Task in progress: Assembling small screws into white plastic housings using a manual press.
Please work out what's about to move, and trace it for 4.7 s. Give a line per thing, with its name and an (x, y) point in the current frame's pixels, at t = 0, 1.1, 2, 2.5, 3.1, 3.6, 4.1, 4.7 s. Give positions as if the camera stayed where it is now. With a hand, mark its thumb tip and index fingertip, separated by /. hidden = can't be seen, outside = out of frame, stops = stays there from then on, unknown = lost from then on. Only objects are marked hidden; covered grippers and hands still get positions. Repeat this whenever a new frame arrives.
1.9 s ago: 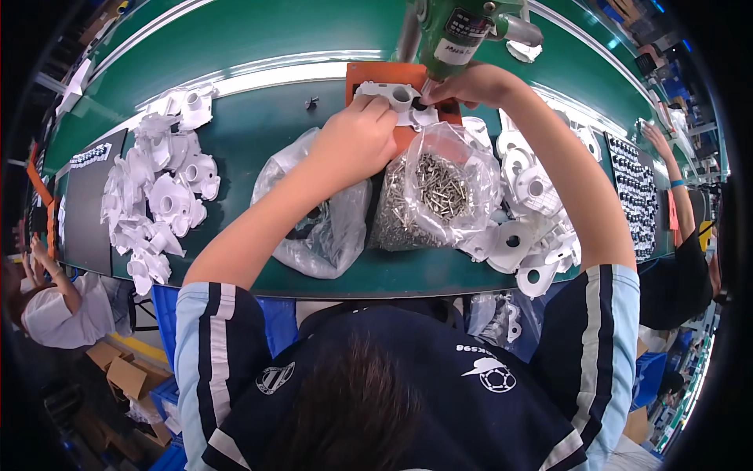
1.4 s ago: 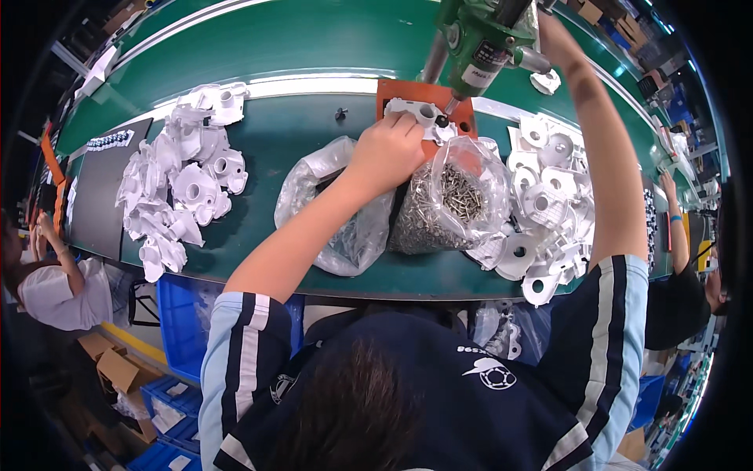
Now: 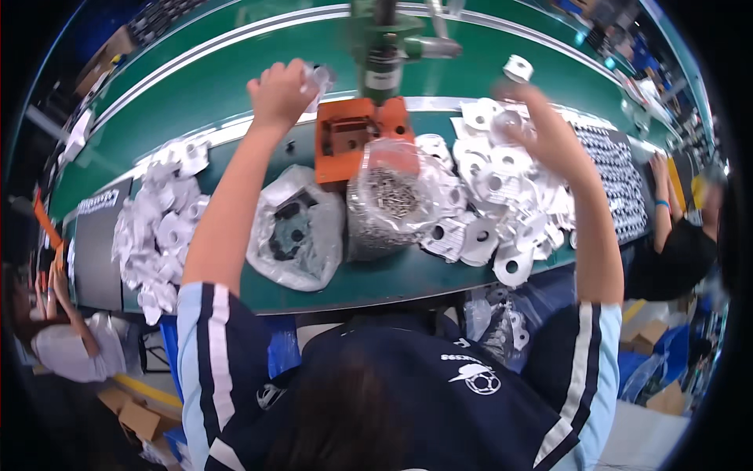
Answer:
white plastic housing assembly: (313, 82) (340, 63) stops
white housing half with tube: hidden hidden (360, 234) (335, 137) (362, 128) stops
white ribbed housing cover: hidden (535, 204) (385, 240) (348, 142) hidden hidden hidden hidden
small metal screw: hidden hidden hidden hidden hidden hidden (435, 161) (442, 135)
left hand: (323, 89)/(307, 79) (186, 199)/(191, 199) (352, 226)/(354, 211) (329, 168)/(325, 155) (352, 149)/(354, 134) (296, 234)/(291, 226) (320, 132)/(316, 123) (385, 111)/(384, 108)
right hand: (502, 123)/(501, 91) (529, 201)/(562, 181) (372, 287)/(422, 176) (397, 195)/(389, 175) (388, 205)/(387, 187) (384, 189)/(386, 179) (440, 166)/(442, 163) (454, 136)/(448, 136)

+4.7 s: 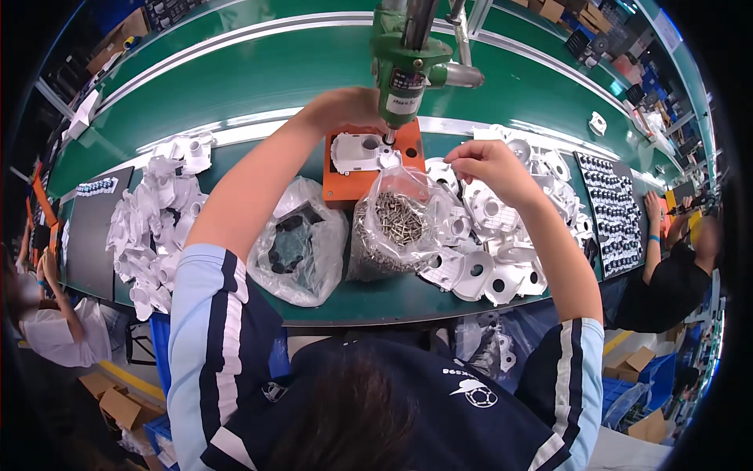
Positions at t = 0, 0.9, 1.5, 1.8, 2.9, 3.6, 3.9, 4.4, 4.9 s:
white housing half with tube: (362, 150) (366, 149) (364, 150) (365, 149) (363, 151) (374, 146) (350, 134) (325, 189) (355, 216)
white ribbed housing cover: hidden hidden hidden hidden hidden hidden hidden (309, 242) (327, 253)
small black round cap: hidden (386, 151) (386, 151) (386, 151) (386, 151) (386, 151) (351, 122) (322, 173) (364, 206)
metal press lever: (461, 35) (461, 35) (461, 35) (461, 35) (522, 35) (465, 32) (453, 46) stops
small metal screw: (445, 161) (395, 146) (396, 150) hidden hidden hidden hidden hidden hidden
left hand: (389, 132)/(388, 129) (342, 161)/(353, 147) (361, 197)/(362, 165) (362, 196)/(362, 165) (366, 180)/(357, 171) (373, 155)/(371, 124) (347, 146)/(350, 110) (329, 203)/(327, 151) (355, 243)/(340, 173)
right hand: (456, 163)/(450, 163) (395, 145)/(393, 138) (397, 145)/(393, 138) (396, 147)/(394, 137) outside (495, 14)/(476, 12) (451, 208)/(436, 186) (404, 231)/(396, 224) (409, 216)/(394, 176)

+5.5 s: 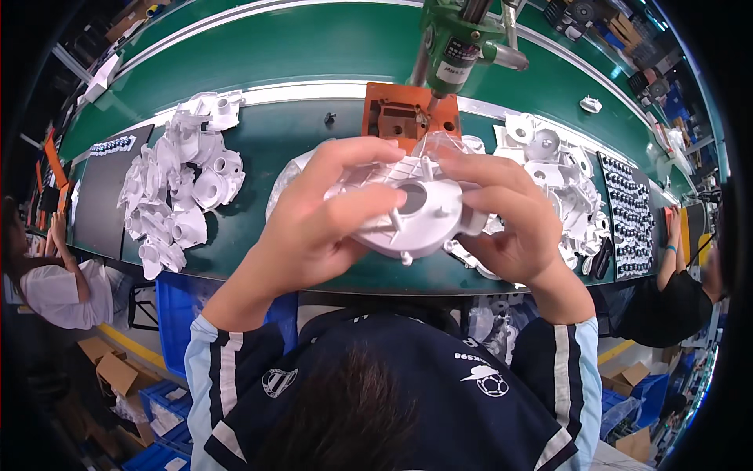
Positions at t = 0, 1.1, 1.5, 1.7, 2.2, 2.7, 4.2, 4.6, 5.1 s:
white housing half with tube: (400, 183) (407, 198) (452, 222) (449, 245) (401, 320) (417, 263) (413, 296) (406, 279) (406, 279)
white ribbed housing cover: (406, 218) (421, 212) (425, 256) (421, 271) (378, 327) (359, 244) (336, 275) (330, 278) (338, 286)
left hand: (387, 225)/(405, 188) (428, 268)/(420, 171) (425, 314)/(442, 195) (419, 319)/(452, 218) (362, 355)/(409, 305) (346, 262)/(364, 198) (328, 266)/(332, 240) (323, 269)/(326, 246) (320, 274)/(325, 261)
right hand: (444, 225)/(465, 191) (441, 263)/(430, 158) (471, 258)/(405, 206) (461, 285)/(397, 218) (401, 347)/(375, 280) (415, 291)/(399, 237) (413, 325)/(413, 277) (440, 283)/(448, 261) (450, 273)/(449, 266)

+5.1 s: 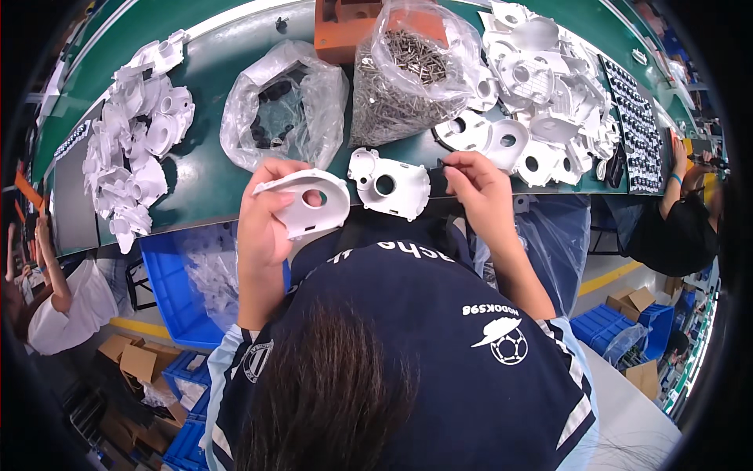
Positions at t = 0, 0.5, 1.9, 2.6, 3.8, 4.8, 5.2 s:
white housing half with tube: (389, 185) (389, 185) (389, 185) (389, 185) (389, 185) (362, 191) (379, 194)
white ribbed housing cover: (308, 203) (401, 240) (378, 239) (307, 370) hidden hidden hidden
small black round cap: (440, 172) (442, 177) (431, 179) (320, 228) (472, 144) (549, 153) hidden
left hand: (284, 191)/(288, 174) (411, 183)/(416, 159) (381, 198)/(388, 175) (310, 384)/(305, 386) (341, 269)/(345, 249) (352, 179)/(358, 168) (362, 172)/(366, 166)
right hand: (448, 172)/(446, 162) (457, 177)/(453, 174) (447, 179)/(423, 153) (331, 226)/(303, 215) (480, 149)/(482, 132) (548, 145)/(539, 136) (523, 154)/(524, 166)

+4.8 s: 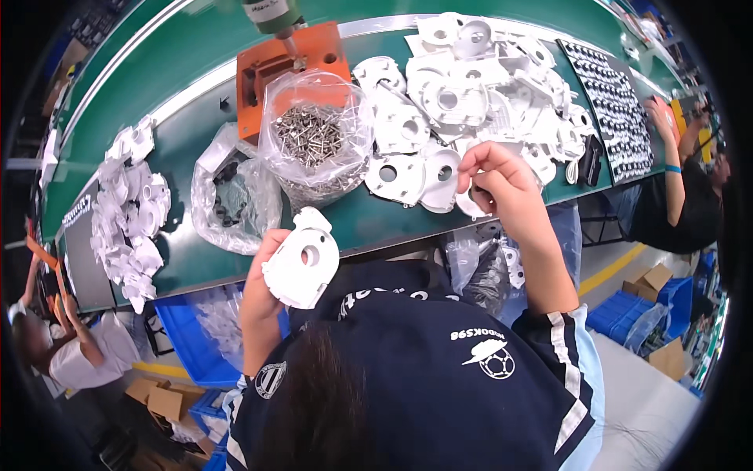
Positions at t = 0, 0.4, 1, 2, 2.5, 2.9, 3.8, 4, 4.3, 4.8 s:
white housing half with tube: (302, 259) (318, 258) (344, 255) (316, 217) (295, 181) (298, 146) (295, 71) stops
white ribbed housing cover: (473, 203) (473, 203) (474, 189) (305, 248) (272, 242) (274, 208) hidden hidden hidden hidden
small black round cap: (479, 186) hidden hidden hidden (315, 294) (300, 296) (337, 46) (324, 57) (313, 66) (312, 65)
left hand: (289, 252)/(298, 238) (296, 244)/(300, 238) (322, 266)/(313, 244) (300, 242)/(287, 209) (273, 272)/(256, 226) (258, 221)/(266, 194) (266, 101)/(263, 90) (268, 107)/(267, 90) (277, 115)/(275, 91) (289, 114)/(272, 99)
right hand: (480, 175)/(466, 169) (462, 187)/(469, 196) (460, 180)/(469, 192) (325, 274)/(326, 265) (330, 302)/(283, 265) (307, 303)/(274, 273) (338, 37)/(338, 36) (322, 47)/(319, 45) (313, 59)/(316, 57) (310, 61)/(317, 54)

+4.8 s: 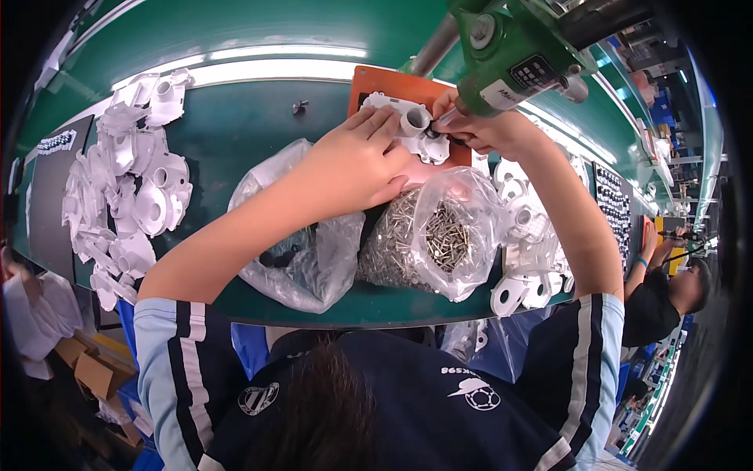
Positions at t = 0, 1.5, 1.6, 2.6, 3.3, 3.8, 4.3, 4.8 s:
metal press lever: (590, 75) (590, 75) (590, 75) (590, 75) (590, 75) (590, 75) (598, 69) (605, 62)
small metal screw: hidden hidden hidden hidden (517, 152) (447, 124) (435, 122) hidden
left hand: (398, 176)/(386, 149) (418, 164)/(421, 135) (418, 163)/(422, 134) (406, 152)/(426, 126) (402, 154)/(425, 129) (402, 156)/(418, 129) (406, 162)/(405, 140) (412, 164)/(411, 143)
right hand: (435, 126)/(442, 121) (451, 124)/(445, 114) (453, 123)/(446, 113) (432, 239)/(429, 228) (521, 151)/(519, 146) (463, 120)/(448, 118) (436, 123)/(435, 117) (582, 94)/(555, 100)

